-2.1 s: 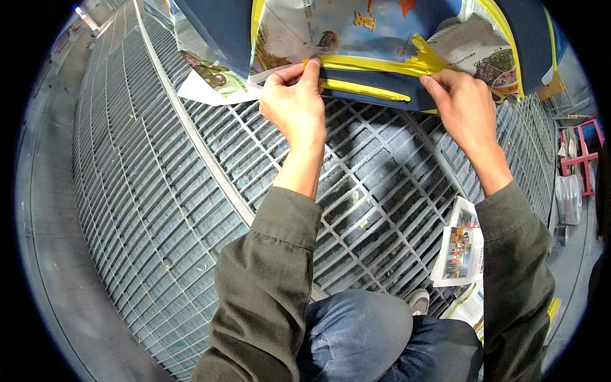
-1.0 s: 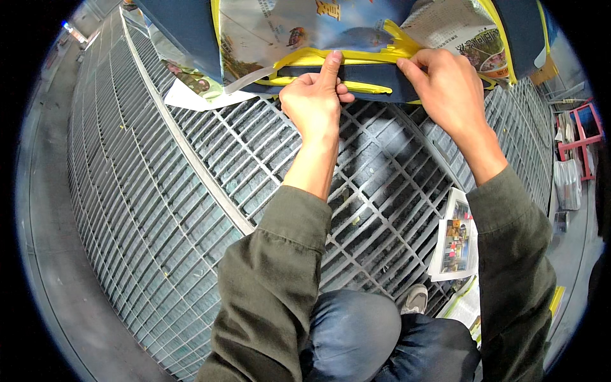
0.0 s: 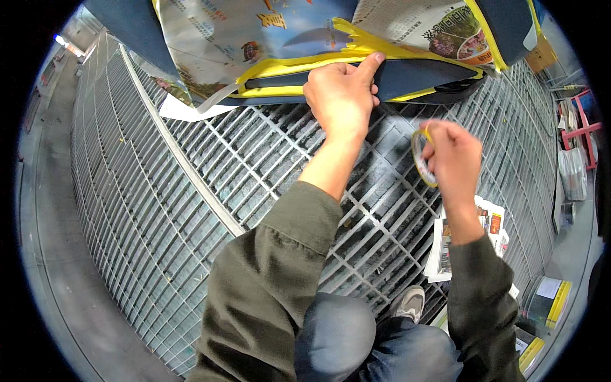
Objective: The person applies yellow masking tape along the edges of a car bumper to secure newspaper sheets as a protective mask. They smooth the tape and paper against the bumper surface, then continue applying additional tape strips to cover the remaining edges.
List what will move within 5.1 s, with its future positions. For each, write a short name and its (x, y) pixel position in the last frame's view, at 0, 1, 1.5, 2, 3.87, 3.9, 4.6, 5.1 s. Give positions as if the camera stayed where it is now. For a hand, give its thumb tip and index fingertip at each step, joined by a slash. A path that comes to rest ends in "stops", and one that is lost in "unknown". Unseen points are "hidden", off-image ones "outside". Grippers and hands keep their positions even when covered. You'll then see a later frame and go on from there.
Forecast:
yellow masking tape roll: (425, 156) (389, 213) (378, 214) (378, 196) (338, 119) (335, 120) hidden hidden
left hand: (379, 56)/(370, 83) (287, 60)/(280, 84) (255, 65)/(257, 86) (246, 73)/(239, 86) (318, 119)/(321, 116) (315, 115)/(319, 113) (270, 62)/(265, 71) (265, 66)/(262, 73)
right hand: (433, 128)/(421, 127) (393, 192)/(383, 195) (382, 197)/(374, 200) (387, 185)/(376, 181) (333, 127)/(322, 89) (330, 125)/(318, 89) (348, 64)/(364, 66) (350, 66)/(362, 67)

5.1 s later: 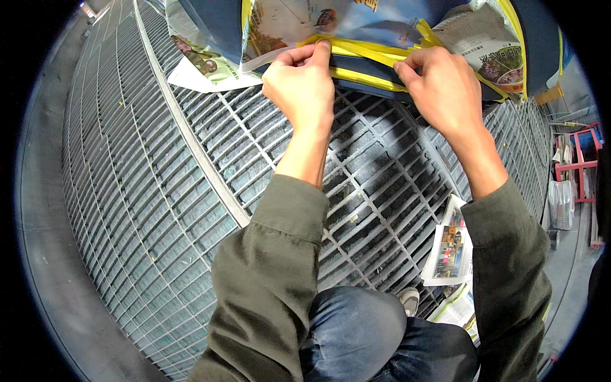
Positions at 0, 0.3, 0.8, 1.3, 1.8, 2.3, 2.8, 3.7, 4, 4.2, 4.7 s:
yellow masking tape roll: hidden hidden hidden hidden (436, 158) (404, 186) (396, 192) (410, 189) (402, 188) (403, 188) (372, 187)
left hand: (323, 43)/(314, 49) (320, 40)/(309, 54) (354, 46)/(358, 66) (367, 48)/(372, 69) (391, 56)/(380, 76) (352, 45)/(341, 63) (346, 44)/(341, 59) (320, 44)/(318, 61) (296, 62)/(290, 64) (306, 60)/(301, 60) (303, 53)/(306, 56)
right hand: (406, 66)/(413, 70) (403, 59)/(413, 63) (401, 57)/(413, 60) (403, 58)/(412, 65) (447, 125)/(435, 127) (410, 155)/(399, 159) (401, 163)/(390, 169) (421, 162)/(412, 165) (411, 164)/(403, 164) (412, 164)/(404, 163) (378, 169)/(370, 168)

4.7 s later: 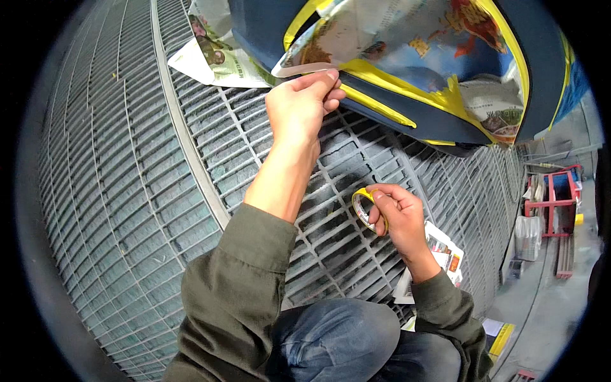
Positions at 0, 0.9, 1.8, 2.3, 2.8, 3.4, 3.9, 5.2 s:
yellow masking tape roll: (368, 208) (358, 213) (349, 171) (350, 176) (366, 125) (345, 103) (347, 95) (390, 126)
left hand: (334, 72)/(332, 74) (311, 65)/(309, 67) (337, 73)/(324, 64) (336, 66)/(320, 63) (328, 61)/(317, 67) (329, 85)/(325, 78) (326, 82)/(325, 76) (330, 69)/(313, 75)
right hand: (377, 193)/(367, 190) (369, 200)/(356, 198) (355, 157)/(342, 154) (356, 163)/(345, 161) (364, 114)/(359, 95) (344, 102)/(344, 80) (348, 96)/(346, 78) (363, 73)/(373, 78)

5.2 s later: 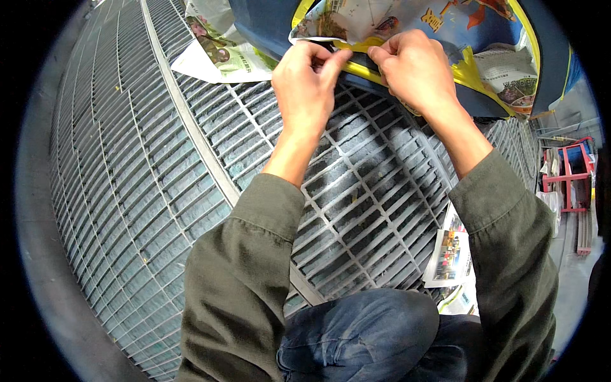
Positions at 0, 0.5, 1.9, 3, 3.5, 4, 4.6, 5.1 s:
yellow masking tape roll: (409, 103) (404, 101) (389, 230) (438, 193) (462, 74) hidden (396, 53) (371, 53)
left hand: (341, 50)/(324, 58) (349, 52)/(337, 59) (327, 58)/(309, 65) (319, 45)/(327, 50) (300, 57)/(302, 52) (326, 35)/(323, 42) (332, 50)/(328, 54) (354, 58)/(365, 49)
right hand: (375, 52)/(385, 56) (369, 52)/(377, 58) (394, 207)/(384, 214) (450, 179)/(442, 180) (475, 86)/(460, 31) outside (395, 65)/(372, 15) (371, 64)/(334, 25)

